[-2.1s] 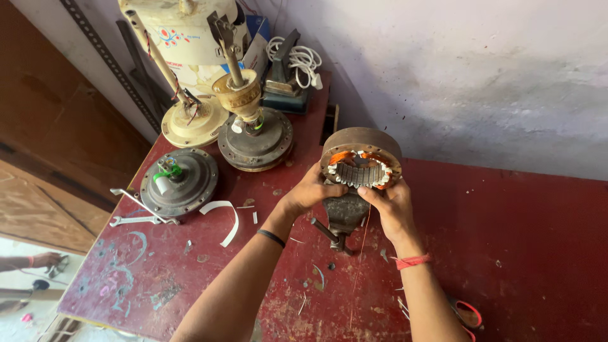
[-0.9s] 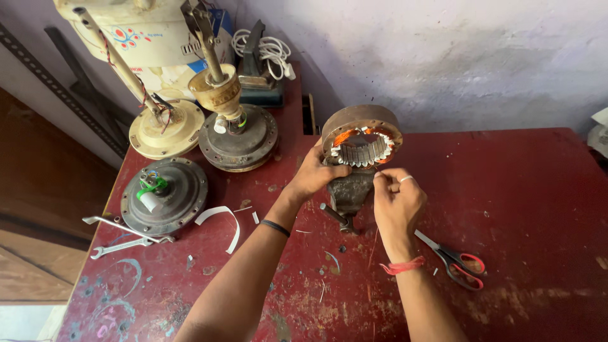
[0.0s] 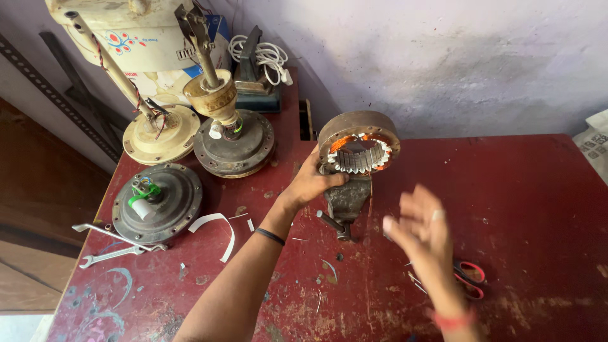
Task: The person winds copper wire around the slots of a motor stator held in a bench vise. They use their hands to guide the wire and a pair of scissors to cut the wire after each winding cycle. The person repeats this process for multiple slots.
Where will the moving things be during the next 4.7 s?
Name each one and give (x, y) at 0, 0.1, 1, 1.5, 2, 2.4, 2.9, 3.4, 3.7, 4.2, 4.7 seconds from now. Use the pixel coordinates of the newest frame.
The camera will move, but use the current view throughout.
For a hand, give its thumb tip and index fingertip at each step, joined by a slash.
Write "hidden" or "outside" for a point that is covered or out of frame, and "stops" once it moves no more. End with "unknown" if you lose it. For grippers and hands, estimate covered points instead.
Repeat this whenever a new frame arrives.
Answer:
red and black scissors: (456, 273) (456, 273) (456, 273) (456, 273) (456, 273) (456, 273) (456, 273) (430, 249) (426, 243) (436, 173) (447, 88)
right hand: (392, 227)/(421, 193) (385, 190)/(420, 146) (368, 176)/(368, 148) (369, 180)/(369, 166) (365, 178)/(366, 165) (363, 177)/(362, 153) (395, 225)/(394, 204) (396, 223)/(396, 204) (388, 205)/(394, 197) unknown

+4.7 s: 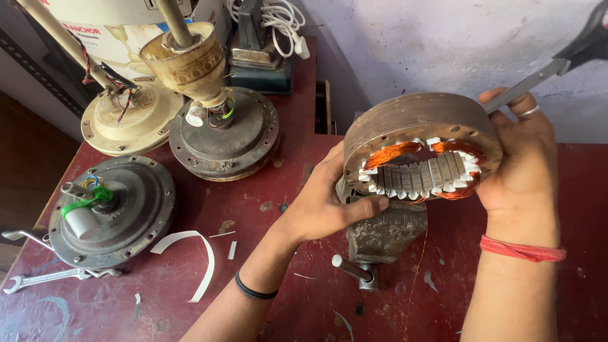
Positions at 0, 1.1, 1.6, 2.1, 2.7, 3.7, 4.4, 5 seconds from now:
red and black scissors: (561, 65) (496, 64) (481, 72) (482, 68) (487, 70) (458, 77) (508, 65) (509, 167)
left hand: (384, 205)/(385, 141) (385, 203)/(381, 138) (385, 205)/(383, 139) (386, 205)/(387, 146) (386, 209)/(386, 147) (380, 211)/(383, 154) stops
right hand: (491, 117)/(492, 98) (437, 121)/(432, 130) (436, 122)/(431, 130) (436, 124)/(431, 131) (440, 123)/(434, 129) (449, 118)/(443, 123) (483, 102)/(474, 104) (505, 211)/(495, 221)

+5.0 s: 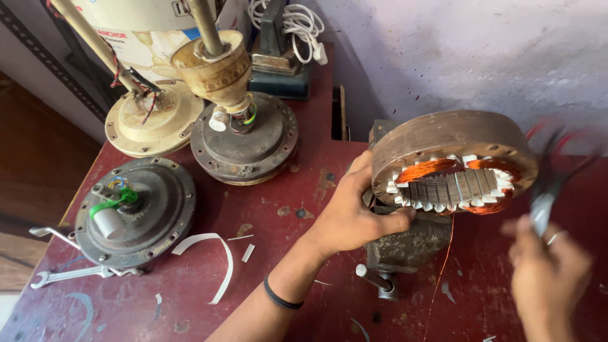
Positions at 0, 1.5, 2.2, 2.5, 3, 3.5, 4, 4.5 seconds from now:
red and black scissors: (548, 185) outside stops
thin copper wire strand: (442, 271) (442, 271) (442, 271) (442, 271) (433, 240) (433, 296) (415, 280) (420, 263)
left hand: (408, 218)/(413, 168) (414, 211)/(410, 142) (417, 211)/(408, 152) (422, 214)/(412, 153) (418, 213)/(411, 154) (414, 214)/(415, 158) (411, 214)/(416, 163) (415, 213)/(414, 154)
right hand: (529, 220)/(517, 230) (490, 249)/(523, 210) (448, 215)/(453, 166) (448, 215)/(461, 176) (456, 235)/(457, 226) (453, 233)/(449, 233) outside (446, 232)/(459, 228)

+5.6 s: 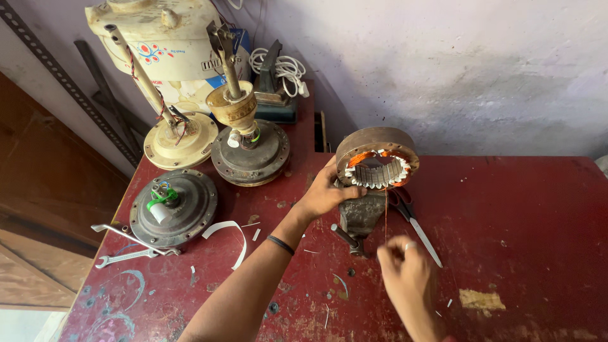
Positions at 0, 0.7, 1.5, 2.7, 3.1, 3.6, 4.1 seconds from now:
thin copper wire strand: (387, 223) (374, 234) (388, 202) (385, 279) (406, 211) (391, 216) (407, 244)
left hand: (365, 193)/(365, 163) (366, 193)/(362, 153) (366, 193)/(365, 160) (390, 233)/(392, 213) (390, 222)/(389, 211) (380, 217)/(379, 212) (380, 214)/(380, 210)
right hand: (386, 251)/(388, 253) (384, 266)/(391, 262) (388, 214)/(389, 213) (382, 297)/(379, 296) (415, 222)/(414, 219) (395, 234)/(390, 236) unknown

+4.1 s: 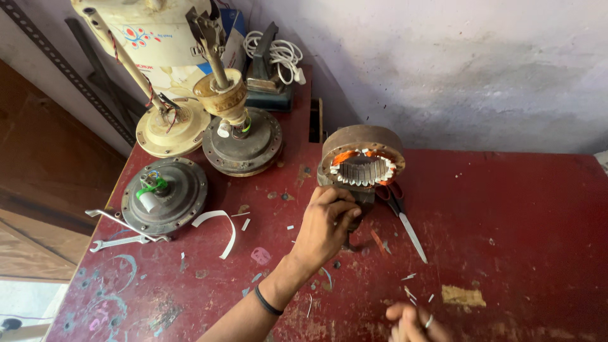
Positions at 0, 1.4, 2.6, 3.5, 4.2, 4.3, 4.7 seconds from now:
thin copper wire strand: (380, 243) (362, 268) (363, 224) (370, 212) (380, 207) (380, 202) (366, 196)
left hand: (356, 212)/(357, 208) (358, 213)/(357, 208) (364, 218)/(361, 212) (365, 224)/(365, 217) (361, 223)/(362, 216) (361, 222)/(361, 216) (358, 215)/(353, 210)

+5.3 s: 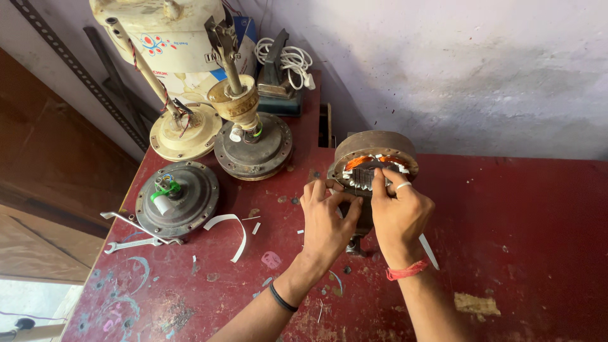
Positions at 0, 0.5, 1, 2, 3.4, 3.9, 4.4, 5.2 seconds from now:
thin copper wire strand: (373, 181) (369, 179) (368, 189) (366, 182) (370, 196) (378, 187) (375, 190) (386, 224)
left hand: (360, 203)/(355, 202) (359, 199)/(338, 187) (358, 195)/(336, 153) (357, 193)/(364, 172) (362, 196)/(362, 167) (360, 199)/(357, 154) (361, 200)/(355, 150) (363, 199)/(360, 151)
right hand: (378, 171)/(383, 170) (373, 171)/(377, 171) (372, 188)/(378, 178) (368, 182)/(372, 175) (372, 200)/(376, 195) (379, 192)/(383, 189) (375, 192)/(379, 193) (391, 193)/(407, 152)

